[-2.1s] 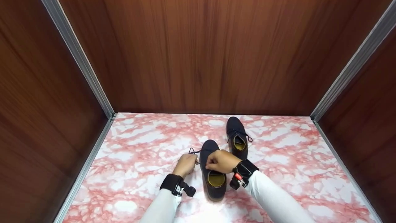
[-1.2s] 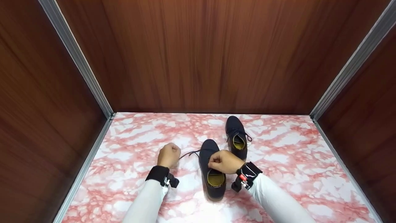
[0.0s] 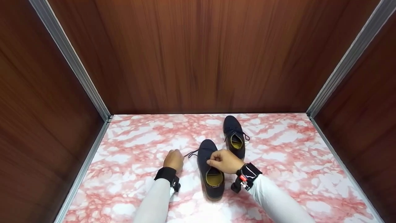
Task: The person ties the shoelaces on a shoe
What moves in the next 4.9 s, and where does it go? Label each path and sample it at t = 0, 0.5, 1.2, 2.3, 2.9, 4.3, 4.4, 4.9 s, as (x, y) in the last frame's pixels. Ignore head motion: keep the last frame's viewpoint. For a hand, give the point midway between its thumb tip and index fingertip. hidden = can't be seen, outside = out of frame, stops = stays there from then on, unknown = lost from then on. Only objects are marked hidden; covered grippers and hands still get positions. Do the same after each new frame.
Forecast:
dark shoelace: (196, 151) (197, 150) (199, 148) (208, 154) (209, 154) (211, 152) (211, 152) (212, 156)
left hand: (185, 155) (185, 155) (182, 148) (203, 168) (220, 170) (212, 147) (212, 147) (209, 148)
right hand: (213, 162) (215, 156) (219, 152) (220, 150) (222, 149) (218, 149) (218, 149) (222, 153)

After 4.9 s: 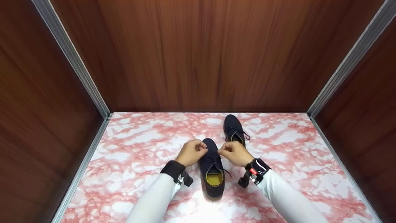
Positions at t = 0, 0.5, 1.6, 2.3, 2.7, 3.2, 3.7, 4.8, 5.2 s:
left hand: (210, 147) (210, 147) (209, 151) (211, 154) (212, 155) (212, 155) (212, 153) (210, 158) (211, 158)
right hand: (223, 152) (219, 164) (225, 162) (228, 161) (227, 161) (225, 158) (222, 155) stops

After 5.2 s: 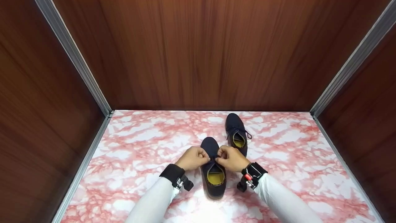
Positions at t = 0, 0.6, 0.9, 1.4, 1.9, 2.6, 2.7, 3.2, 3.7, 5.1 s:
left hand: (212, 157) (212, 158) (210, 152) (214, 155) (212, 154) (211, 153) (211, 153) (211, 153) (207, 150) (191, 159)
right hand: (221, 156) (221, 155) (221, 155) (221, 155) (227, 153) (216, 167) (216, 167) (217, 165) (226, 156) (237, 155)

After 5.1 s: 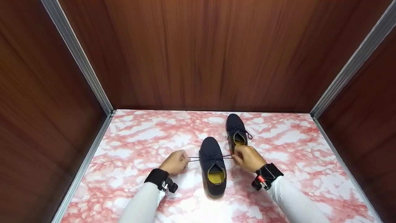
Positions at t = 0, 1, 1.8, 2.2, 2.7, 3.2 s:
dark navy shoe with yellow insole: (213, 167) (213, 167) (213, 167) (213, 167) (210, 149) (208, 135)
dark shoelace: (212, 159) (214, 159) (214, 158) (214, 158) (211, 145) (209, 128)
left hand: (192, 159) (199, 166) (209, 176) (211, 176) (210, 162) (207, 141)
right hand: (238, 155) (234, 157) (228, 172) (226, 174) (222, 160) (218, 141)

